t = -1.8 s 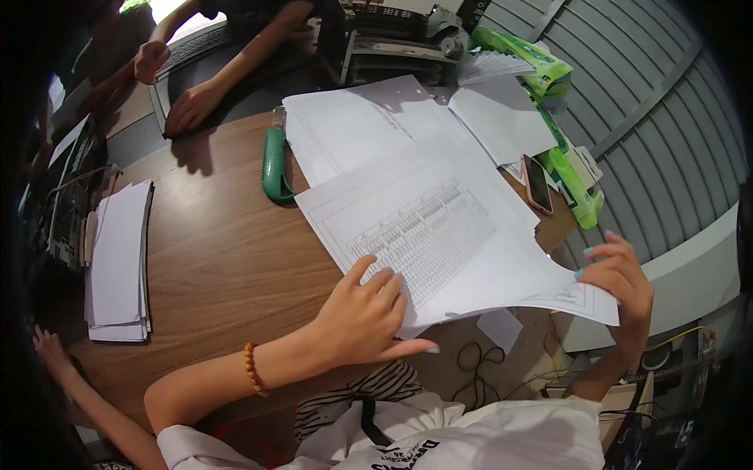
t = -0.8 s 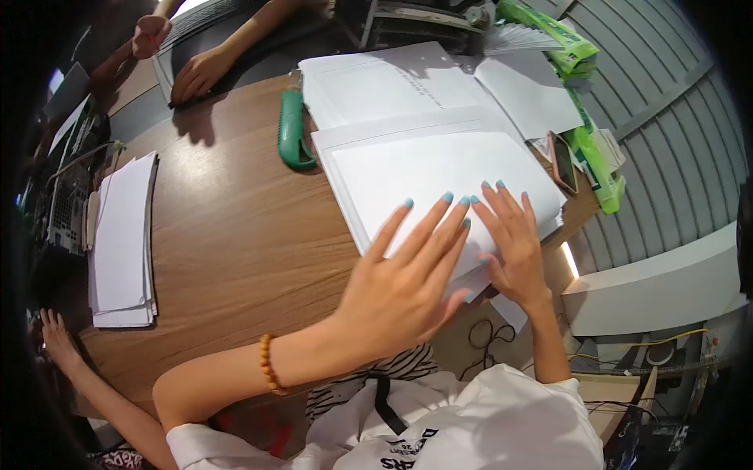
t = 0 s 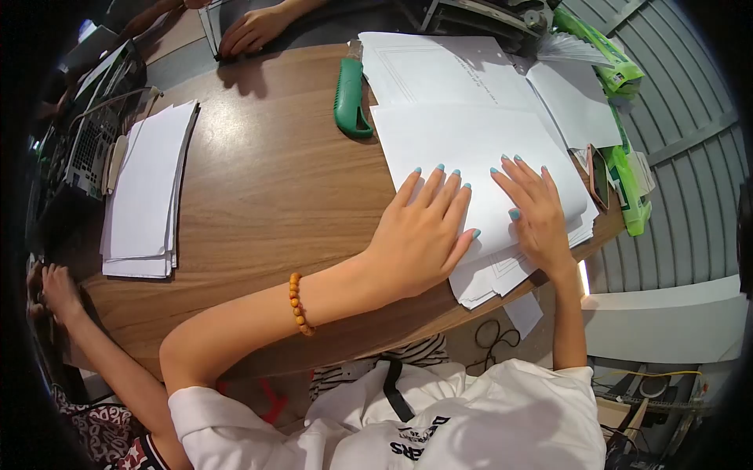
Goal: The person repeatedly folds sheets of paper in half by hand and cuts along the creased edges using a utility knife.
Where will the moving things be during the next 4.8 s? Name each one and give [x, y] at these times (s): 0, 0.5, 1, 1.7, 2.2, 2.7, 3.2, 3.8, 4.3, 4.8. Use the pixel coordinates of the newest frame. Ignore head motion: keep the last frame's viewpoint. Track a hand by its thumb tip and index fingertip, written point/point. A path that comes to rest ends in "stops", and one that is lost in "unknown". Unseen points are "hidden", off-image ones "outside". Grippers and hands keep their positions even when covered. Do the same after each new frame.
white printed paper sheets: [476, 174] [476, 175] [478, 175] [484, 168] [484, 172] [483, 177] [494, 178] [493, 176] [496, 175] [499, 174]
left hand: [464, 231]/[463, 188] [462, 227]/[458, 185] [460, 226]/[458, 184] [456, 227]/[458, 185] [450, 237]/[462, 190] [450, 246]/[488, 234] [453, 242]/[488, 234] [450, 249]/[489, 234] [449, 241]/[488, 234] [445, 242]/[489, 233]
right hand: [508, 206]/[497, 174] [508, 200]/[495, 170] [510, 199]/[495, 170] [498, 205]/[492, 174] [492, 216]/[490, 176] [555, 197]/[565, 165] [552, 248]/[557, 224] [428, 322]/[437, 288] [545, 254]/[540, 224] [596, 238]/[584, 227]

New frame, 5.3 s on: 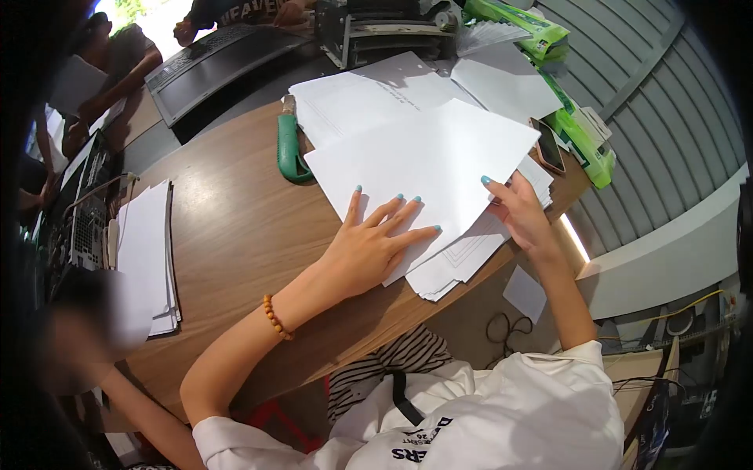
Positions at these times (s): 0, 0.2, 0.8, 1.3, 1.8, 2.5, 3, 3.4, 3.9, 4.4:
white printed paper sheets: [418, 176] [437, 145] [245, 136] [222, 204] [214, 210] [217, 207] [217, 211] stops
green utility knife: [288, 143] [288, 143] [286, 139] [283, 134] [394, 239] [373, 247] [374, 244] [358, 224] [342, 202] [289, 151]
left hand: [398, 248]/[434, 228] [392, 231]/[421, 197] [132, 145]/[152, 126] [170, 230]/[163, 237] [253, 182]/[226, 158] [272, 203]/[237, 177] [271, 210]/[243, 180] [268, 211]/[243, 181] unknown
right hand: [488, 177]/[486, 161] [500, 159]/[497, 146] outside [290, 161]/[288, 143] [447, 268]/[424, 251] [414, 274]/[389, 252] [409, 265]/[386, 245] [394, 242]/[369, 223] [379, 219]/[352, 199] [318, 158]/[297, 144]

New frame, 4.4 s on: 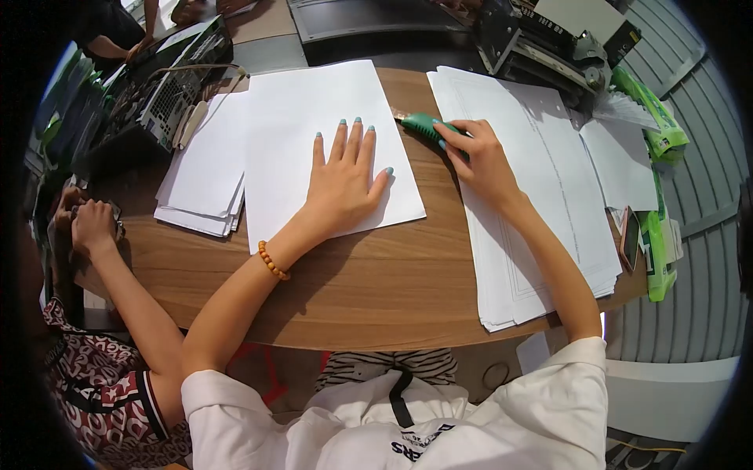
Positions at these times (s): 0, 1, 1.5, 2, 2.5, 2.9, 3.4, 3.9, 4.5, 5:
white printed paper sheets: [326, 149] [322, 142] [323, 139] outside [374, 254] [373, 202] [366, 195] [361, 192] stops
green utility knife: [426, 127] [502, 107] stops
left hand: [382, 172]/[367, 129] [378, 172]/[365, 133] [377, 170]/[366, 130] [278, 57]/[204, 5] [308, 302]/[316, 288] [300, 243]/[272, 191] [298, 220]/[277, 188] [292, 215]/[274, 191] [281, 209]/[261, 182] [281, 225]/[264, 196]
right hand: [449, 147]/[437, 125] [453, 96]/[451, 78] [375, 110]/[376, 113] [491, 48]/[480, 32] [475, 288]/[462, 283] [460, 212]/[459, 208] [440, 191]/[436, 164] [438, 194]/[434, 170] [438, 200]/[432, 177] [434, 192]/[427, 173]

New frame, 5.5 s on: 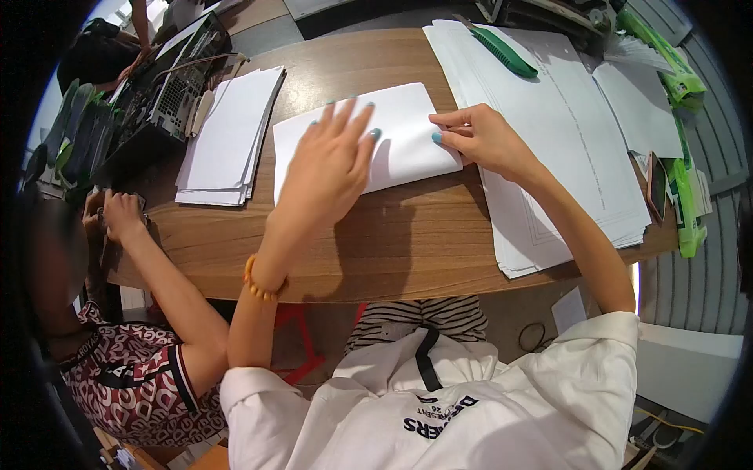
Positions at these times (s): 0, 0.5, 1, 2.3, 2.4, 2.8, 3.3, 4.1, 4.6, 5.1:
white printed paper sheets: [371, 141] [365, 145] [363, 147] [365, 148] [367, 149] [371, 145] [359, 60] [358, 115] [359, 116] hidden
green utility knife: [502, 52] [502, 52] [502, 52] [502, 52] [502, 52] [502, 52] [502, 52] [501, 92] [507, 197] [492, 193]
left hand: [369, 139]/[363, 108] [383, 151]/[385, 116] [384, 151]/[387, 113] [261, 209]/[241, 167] [263, 217]/[246, 175] [292, 205]/[305, 188] unknown
right hand: [439, 136]/[430, 120] [438, 140]/[431, 122] [404, 232]/[397, 196] [438, 201]/[430, 175] [439, 199]/[436, 175] [439, 196]/[433, 179] [468, 86]/[456, 94] [520, 113]/[520, 88] [530, 223]/[531, 188] [517, 221]/[519, 187]

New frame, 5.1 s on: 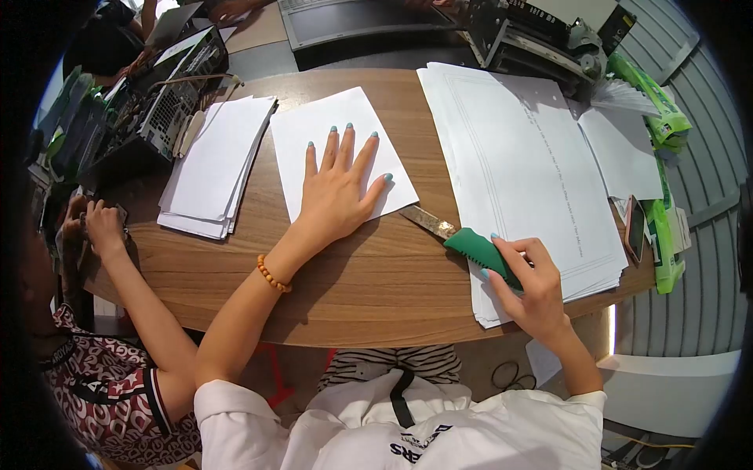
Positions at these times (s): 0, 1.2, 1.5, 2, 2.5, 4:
white printed paper sheets: hidden [341, 159] [342, 159] [338, 158] [336, 160] [262, 126]
green utility knife: [473, 247] [461, 213] [445, 176] [399, 109] [433, 82] [448, 95]
right hand: [495, 273]/[499, 241] [480, 238]/[482, 205] [463, 197]/[466, 168] [417, 124]/[417, 99] [443, 88]/[452, 75] [292, 114]/[301, 120]

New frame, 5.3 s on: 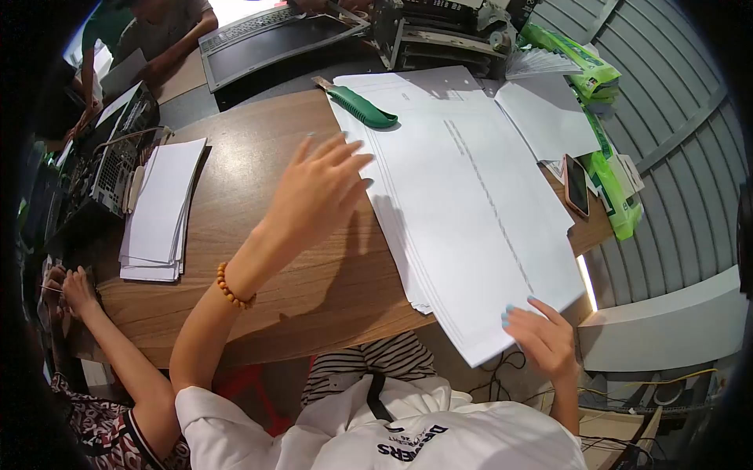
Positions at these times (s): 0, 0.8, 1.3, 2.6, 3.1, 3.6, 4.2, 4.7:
white paper sheets with title line: [471, 211] [342, 307] [354, 251] [333, 227] [338, 226] [336, 225] [339, 223] [346, 215]
left hand: [361, 183]/[364, 157] [303, 245]/[306, 232] [274, 239]/[266, 227] [339, 234]/[328, 201] [340, 229]/[329, 196] [340, 230]/[329, 197] [342, 239]/[331, 197] [340, 245]/[328, 201]
right hand: [517, 333]/[510, 323] [425, 459]/[399, 450] [321, 197]/[305, 182] [367, 282]/[354, 224] unknown

